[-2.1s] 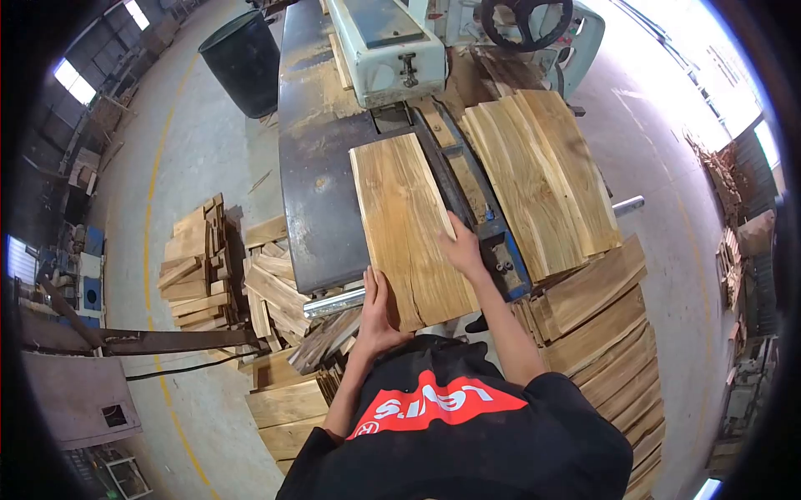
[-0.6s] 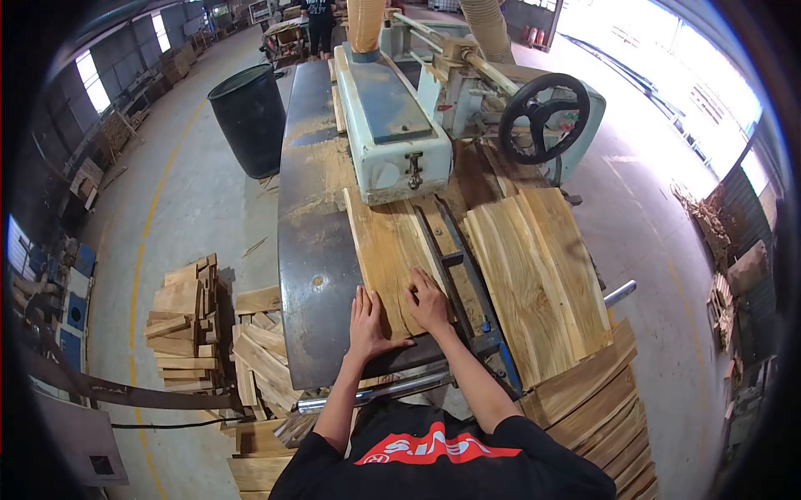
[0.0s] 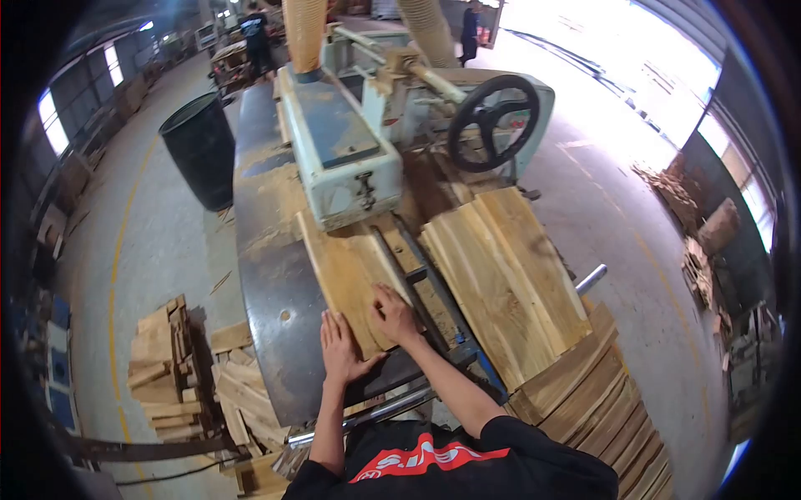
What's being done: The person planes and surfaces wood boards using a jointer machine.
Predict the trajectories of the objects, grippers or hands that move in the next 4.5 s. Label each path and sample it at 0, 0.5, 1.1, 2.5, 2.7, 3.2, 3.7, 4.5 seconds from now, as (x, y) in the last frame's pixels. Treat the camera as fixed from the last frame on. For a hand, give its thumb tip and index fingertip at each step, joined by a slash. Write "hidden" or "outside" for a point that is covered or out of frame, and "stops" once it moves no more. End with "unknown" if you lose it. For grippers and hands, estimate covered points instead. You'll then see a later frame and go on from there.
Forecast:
wide tan wood board with pale edges: (354, 278) (352, 262) (349, 253) hidden hidden hidden hidden hidden
left hand: (384, 353)/(338, 313) (377, 341)/(333, 299) (353, 307)/(318, 268) (475, 443)/(489, 405) (476, 446)/(491, 410) (471, 440)/(481, 405) (382, 330)/(361, 307) (443, 442)/(477, 422)
right hand: (374, 306)/(376, 284) (372, 291)/(376, 290) (389, 311)/(395, 295) (427, 338)/(435, 325) (438, 340)/(440, 328) (428, 345)/(445, 333) (441, 353)/(448, 349) (439, 353)/(450, 342)

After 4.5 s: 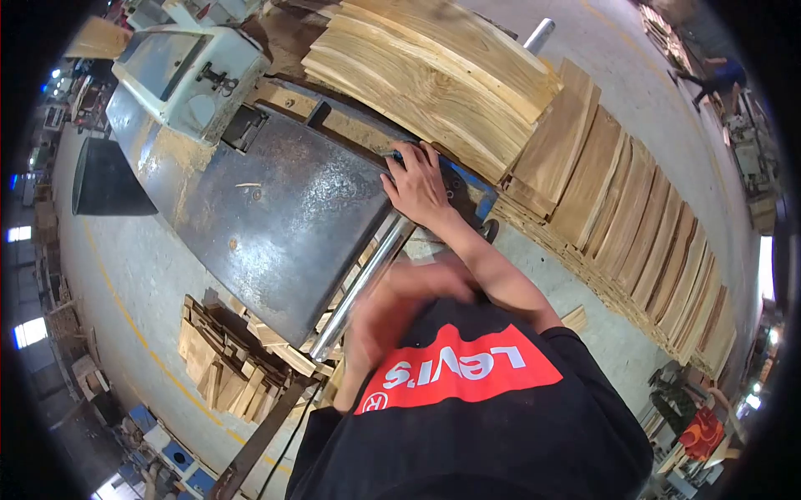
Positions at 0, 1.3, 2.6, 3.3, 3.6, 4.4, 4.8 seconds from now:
narrow wood board with arched grain: (451, 40) (451, 40) (451, 40) (451, 40) (432, 37) (344, 214) (312, 223)
left hand: (388, 315)/(426, 262) (464, 333)/(474, 323) (403, 498)/(415, 391) (416, 266)/(408, 270) (424, 257)/(417, 260) (309, 245)/(329, 242) (360, 277)/(320, 248)
right hand: (385, 179)/(391, 161) (380, 179)/(385, 152) (384, 178)/(390, 167) (498, 100)/(514, 42) (484, 118)/(502, 61) (425, 220)/(414, 214) (403, 261)/(380, 226)

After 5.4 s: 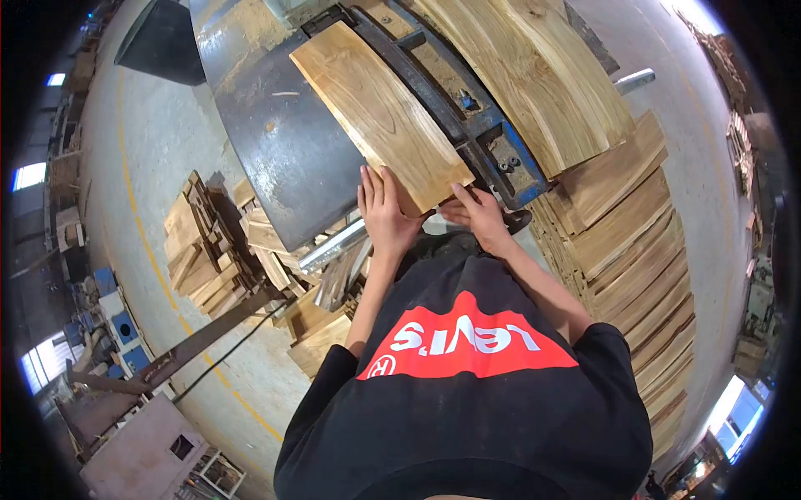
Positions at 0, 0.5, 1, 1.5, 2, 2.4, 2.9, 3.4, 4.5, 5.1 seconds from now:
narrow wood board with arched grain: (382, 119) (370, 67) (353, 44) (344, 44) (322, 34) (322, 34) hidden hidden hidden hidden
narrow wood board with pale edge and end knot: (566, 69) (566, 69) (566, 69) (566, 69) (551, 35) (515, 67) (358, 145) (348, 121) (357, 57) (328, 32)
left hand: (427, 210)/(384, 167) (403, 152)/(363, 109) (368, 113)/(338, 81) (364, 100)/(320, 75) (361, 96)/(347, 85) (419, 159)/(426, 145) (343, 166)/(366, 151) (396, 169)/(385, 145) (410, 146)/(369, 100) (371, 95)/(328, 61)
right hand: (456, 186)/(449, 194) (424, 133)/(418, 148) (389, 91)/(386, 101) (365, 80)/(369, 91) (571, 113)/(601, 73) (572, 96)/(534, 88) (447, 148)/(432, 144) (451, 215)/(443, 168) (437, 162)/(432, 177) (426, 158)/(420, 173)

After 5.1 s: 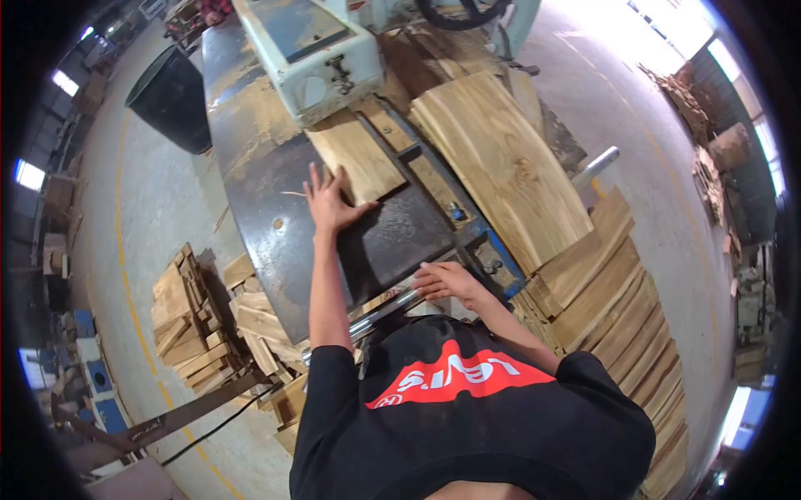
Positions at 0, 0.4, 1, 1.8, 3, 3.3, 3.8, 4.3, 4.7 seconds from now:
narrow wood board with pale edge and end knot: (354, 156) (349, 140) (349, 140) hidden hidden hidden hidden hidden hidden
wide wood board with central knot: (507, 165) (507, 165) (507, 165) (511, 162) (426, 212) (354, 262) (352, 258) (371, 229) (364, 175)
left hand: (374, 205)/(337, 168) (366, 192)/(317, 167) (352, 191)/(314, 177) (344, 200)/(317, 186) (381, 238)/(380, 220) (340, 289)/(339, 273) (417, 331)/(374, 268) (419, 322)/(370, 267) (397, 268)/(354, 216)
right hand: (423, 266)/(417, 278) (499, 214)/(512, 196) (518, 237)/(539, 203) (541, 220)/(573, 191) (446, 268)/(486, 243) (402, 304)/(423, 269) (419, 298)/(412, 253) (413, 291)/(414, 259) (390, 236)/(390, 212)

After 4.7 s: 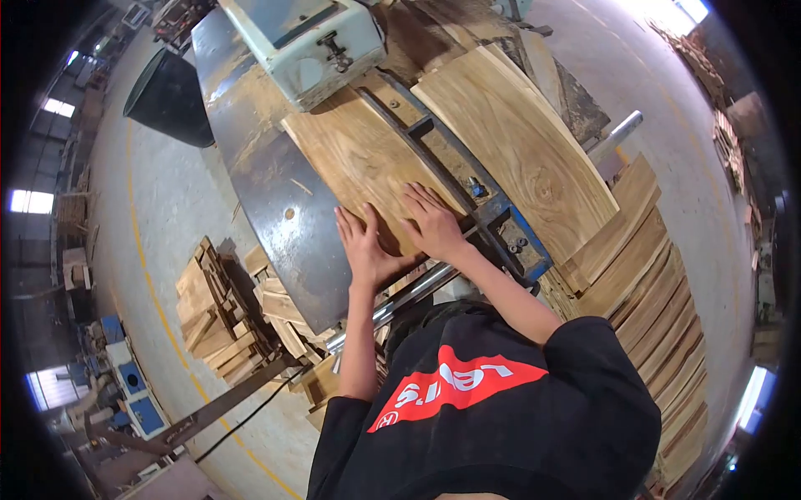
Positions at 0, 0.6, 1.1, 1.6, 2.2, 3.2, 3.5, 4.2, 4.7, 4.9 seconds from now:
wide wood board with central knot: (369, 162) (339, 121) (356, 136) (356, 136) (356, 136) hidden hidden hidden hidden hidden
wide wood board with round swirl knot: (519, 150) (519, 150) (519, 150) (528, 150) (485, 199) (450, 257) (430, 265) (410, 221) (368, 160) (339, 132)
left hand: (416, 252)/(366, 201) (372, 196)/(320, 157) (266, 281)/(262, 300) (483, 272)/(461, 231) (495, 306)/(463, 252) (398, 324)/(412, 309) (424, 351)/(381, 319) (442, 308)/(386, 278) (402, 250)/(349, 218) (380, 220)/(330, 191)
right hand: (406, 219)/(404, 193) (357, 150)/(357, 137) (492, 151)/(504, 136) (595, 182)/(619, 173) (502, 272)/(505, 244) (505, 294)/(509, 265) (472, 297)/(483, 251) (446, 285)/(441, 259) (393, 195)/(389, 185) (373, 169)/(371, 162)

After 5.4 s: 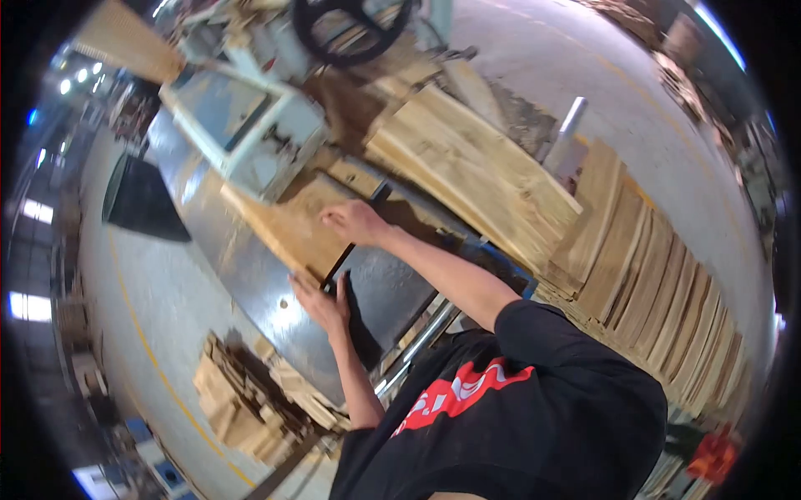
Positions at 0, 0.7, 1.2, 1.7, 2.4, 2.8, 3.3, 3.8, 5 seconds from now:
wide wood board with round swirl knot: (300, 219) (183, 175) stops
light streaked wood board: (476, 171) (476, 171) (471, 173) (388, 257) (359, 273) (338, 242) (310, 224) (301, 221) (246, 207)
golden brown wood board: hidden hidden (473, 184) (473, 184) (473, 184) (473, 184) (473, 184) (473, 184) (458, 124)
left hand: (343, 276)/(294, 271) (341, 273)/(295, 272) (338, 277)/(302, 274) (466, 362)/(380, 315) (440, 334)/(373, 325) (417, 307)/(347, 290) (375, 273)/(307, 259) (362, 269)/(301, 267) (355, 264)/(312, 257)
right hand: (327, 222)/(324, 216) (491, 234)/(515, 157) (483, 220)/(502, 158) (432, 252)/(376, 270) (415, 308)/(402, 286) (387, 279)/(378, 260) (342, 240)/(336, 227) (356, 217)/(357, 210) (519, 181)/(510, 153)

